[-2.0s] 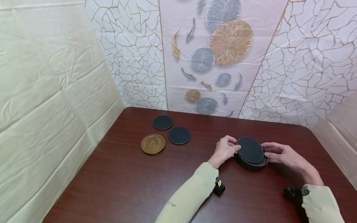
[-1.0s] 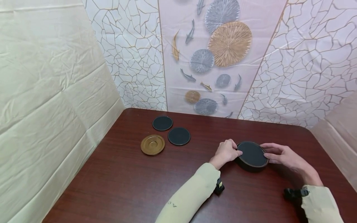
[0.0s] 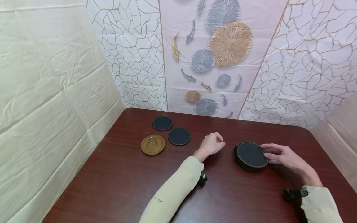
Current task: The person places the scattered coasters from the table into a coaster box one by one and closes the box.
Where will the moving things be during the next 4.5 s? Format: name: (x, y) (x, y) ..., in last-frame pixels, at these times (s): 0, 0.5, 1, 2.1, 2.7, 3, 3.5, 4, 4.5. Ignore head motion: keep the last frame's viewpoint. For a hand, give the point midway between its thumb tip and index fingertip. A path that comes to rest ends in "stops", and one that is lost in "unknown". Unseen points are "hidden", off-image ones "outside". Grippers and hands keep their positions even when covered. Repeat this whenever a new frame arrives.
left hand: (226, 142) (212, 137) (202, 135) (181, 130) (181, 131) (181, 132) (182, 133) (181, 132) (183, 128)

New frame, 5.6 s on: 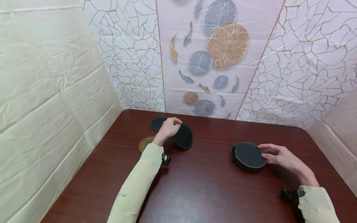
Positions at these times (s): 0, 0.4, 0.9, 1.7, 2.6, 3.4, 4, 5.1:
round black coaster: (184, 136) (190, 135) (200, 136) (214, 135) (228, 140) (242, 149) (248, 152) (249, 154)
left hand: (184, 124) (188, 124) (195, 128) (207, 130) (221, 135) (236, 142) (239, 144) (240, 147)

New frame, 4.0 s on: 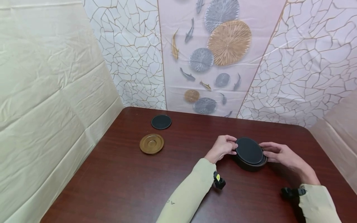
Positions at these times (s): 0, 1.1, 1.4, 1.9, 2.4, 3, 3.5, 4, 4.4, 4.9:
left hand: (241, 143) (241, 146) (239, 146) (225, 140) (211, 132) (196, 128) (182, 125) (168, 119) (161, 118) (159, 119)

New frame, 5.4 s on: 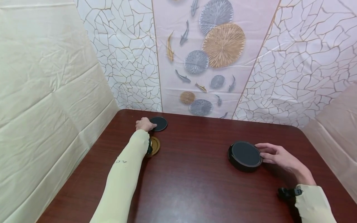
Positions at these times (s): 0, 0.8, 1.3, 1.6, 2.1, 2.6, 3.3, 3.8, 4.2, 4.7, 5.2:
round black coaster: (158, 124) (158, 124) (159, 123) (161, 124) (167, 123) (173, 125) (187, 125) (197, 128) (206, 130) (218, 136) (226, 142)
left hand: (154, 123) (154, 121) (154, 118) (157, 118) (163, 117) (168, 119) (182, 120) (191, 123) (199, 124) (211, 129) (220, 134)

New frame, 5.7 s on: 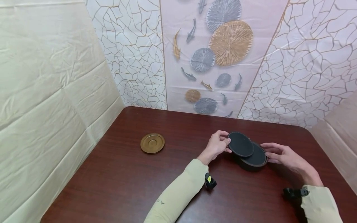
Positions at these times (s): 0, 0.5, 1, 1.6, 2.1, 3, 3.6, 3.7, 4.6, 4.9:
round black coaster: (240, 144) (245, 148) (250, 150) stops
left hand: (233, 137) (238, 140) (240, 144) (240, 147) (240, 148) (225, 142) (209, 134) (206, 133) (171, 131) (161, 133)

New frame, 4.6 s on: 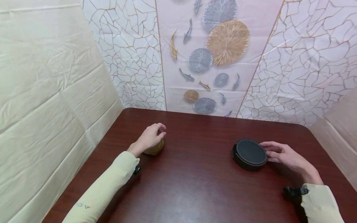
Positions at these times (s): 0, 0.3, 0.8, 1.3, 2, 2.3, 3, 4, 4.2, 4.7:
round brown wooden coaster: (155, 147) (155, 147) (155, 147) (155, 147) (152, 144) (152, 144) (154, 141) (164, 139) (169, 136) (183, 129)
left hand: (169, 131) (160, 134) (154, 136) (154, 138) (153, 139) (153, 138) (156, 131) (169, 126) (172, 124) (181, 118)

